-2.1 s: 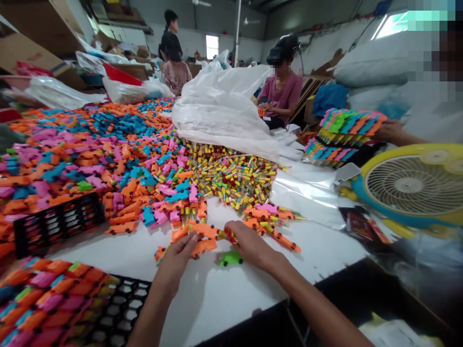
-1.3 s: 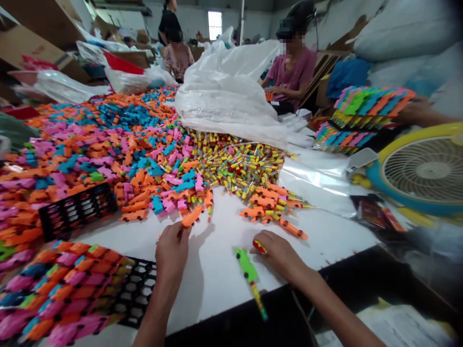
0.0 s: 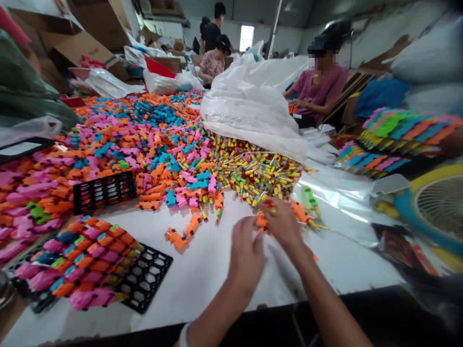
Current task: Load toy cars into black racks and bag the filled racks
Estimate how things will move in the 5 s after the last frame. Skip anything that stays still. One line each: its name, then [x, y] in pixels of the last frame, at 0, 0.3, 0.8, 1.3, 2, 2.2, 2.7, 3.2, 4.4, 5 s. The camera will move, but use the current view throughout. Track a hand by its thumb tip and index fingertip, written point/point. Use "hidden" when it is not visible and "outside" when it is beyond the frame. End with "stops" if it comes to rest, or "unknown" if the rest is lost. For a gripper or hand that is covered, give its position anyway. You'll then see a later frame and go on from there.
orange toy car: [193, 226] [193, 226] [207, 229] [217, 259] [219, 261] [217, 261] [217, 263] [247, 232] hidden hidden
orange toy car: [176, 239] [176, 239] [176, 239] [176, 239] [176, 239] [176, 239] [176, 239] [176, 239] [214, 254] [210, 260]
bunch of small yellow screwdrivers: [271, 207] [279, 211] [294, 218] [240, 259] [236, 261] [236, 261] [235, 269] [269, 245] [231, 258] [223, 267]
left hand: [257, 231]/[256, 217] [189, 234]/[184, 224] [206, 232]/[204, 227] [218, 263]/[219, 254] [218, 263]/[221, 256] [219, 262]/[221, 255] [217, 264]/[220, 258] [194, 251]/[199, 234] [213, 258]/[216, 251] [210, 256]/[213, 254]
right hand: [261, 202]/[263, 203] [216, 209]/[223, 208] [281, 216]/[284, 213] [234, 259]/[230, 257] [231, 263]/[225, 261] [231, 262]/[225, 261] [228, 270]/[226, 266] [262, 243]/[260, 239] [226, 257]/[219, 252] [220, 263]/[214, 259]

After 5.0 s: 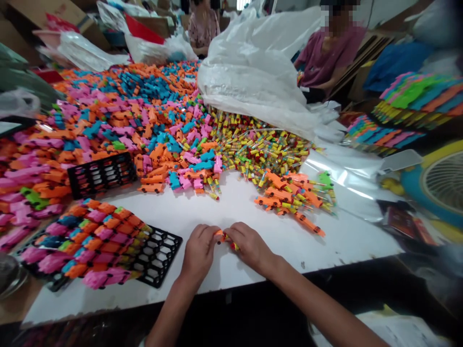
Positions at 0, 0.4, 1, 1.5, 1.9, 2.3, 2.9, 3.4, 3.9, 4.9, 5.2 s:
orange toy car: [220, 236] [224, 244] [284, 177] hidden hidden hidden hidden hidden hidden hidden hidden
blue toy car: hidden [202, 165] [202, 165] [198, 174] [204, 195] [203, 194] [208, 187] [220, 228] [225, 234] [257, 208] [273, 186]
orange toy car: hidden hidden hidden [199, 189] [200, 214] [200, 213] [200, 213] [200, 213] [200, 213] hidden hidden
blue toy car: [174, 179] [174, 179] [174, 179] [165, 190] [166, 204] stops
pink toy car: hidden [184, 179] [184, 179] [183, 188] [181, 197] [180, 203] stops
pink toy car: [218, 164] [218, 164] [218, 164] [211, 165] [219, 179] stops
bunch of small yellow screwdrivers: [232, 242] [234, 252] [298, 195] [207, 195] [224, 203] [225, 196] [225, 183] [242, 221] [245, 236] [280, 217] [236, 218]
left hand: [219, 232]/[222, 231] [222, 236]/[225, 238] [214, 191]/[212, 177] [196, 193]/[196, 180] [195, 219]/[203, 204] [199, 218]/[203, 203] [192, 218]/[194, 198] [224, 228]/[225, 230] [228, 237]/[227, 230] [216, 212]/[217, 204] [205, 202]/[206, 194]
right hand: [229, 238]/[222, 235] [227, 249]/[231, 246] [287, 195]/[287, 184] [208, 197]/[201, 185] [222, 204]/[215, 196] [216, 200]/[213, 198] [214, 183]/[215, 184] [233, 226]/[228, 215] [241, 236]/[231, 230] [272, 216]/[267, 210] [242, 217]/[233, 202]

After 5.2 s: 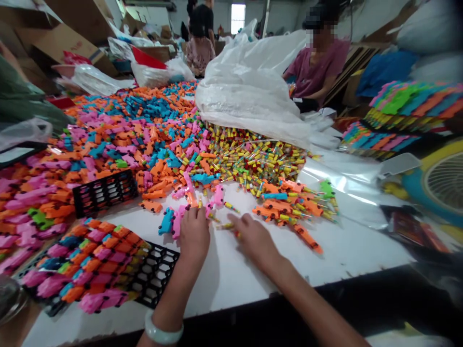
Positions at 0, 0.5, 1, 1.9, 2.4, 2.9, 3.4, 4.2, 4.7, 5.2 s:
pink toy car: [203, 215] [209, 220] [218, 227] [216, 243] [225, 266] [224, 255] [228, 262] [229, 260] [237, 265] [258, 188]
bunch of small yellow screwdrivers: [236, 232] [246, 221] [232, 258] [249, 247] [249, 255] [247, 253] [252, 250] [246, 264] [252, 271] [240, 240]
left hand: [204, 217]/[205, 209] [207, 230]/[208, 223] [213, 234]/[218, 232] [221, 243]/[224, 244] [230, 253]/[238, 257] [232, 257]/[229, 249] [236, 263]/[229, 248] [228, 258]/[229, 260] [229, 255]/[231, 258] [204, 245]/[202, 238]
right hand: [242, 231]/[232, 216] [238, 219]/[237, 219] [225, 245]/[220, 240] [239, 250]/[238, 240] [237, 259]/[230, 253] [241, 253]/[232, 246] [237, 248]/[238, 255] [243, 260]/[234, 263] [249, 263]/[252, 263] [235, 212]/[228, 210]

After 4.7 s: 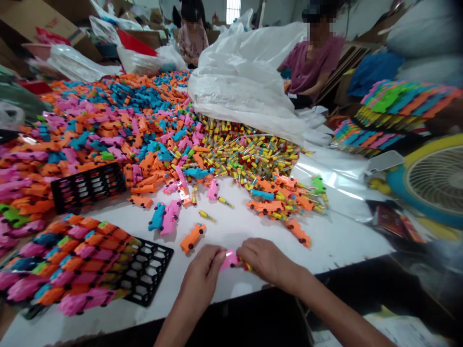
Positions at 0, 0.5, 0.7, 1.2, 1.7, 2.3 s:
pink toy car: [230, 259] [253, 182] stops
orange toy car: [192, 238] [196, 237] [196, 242] [200, 249] [217, 250] [217, 253]
bunch of small yellow screwdrivers: [245, 264] [234, 234] [230, 223] [229, 268] [238, 247] [235, 255]
left hand: [222, 250]/[225, 252] [197, 240]/[195, 233] [204, 244]/[200, 238] [205, 240]/[202, 228] [218, 253]/[220, 245] [218, 255]/[220, 247]
right hand: [242, 257]/[245, 257] [229, 207]/[222, 205] [220, 224]/[218, 217] [216, 276]/[210, 256] [237, 246]/[225, 244] [234, 250]/[222, 249]

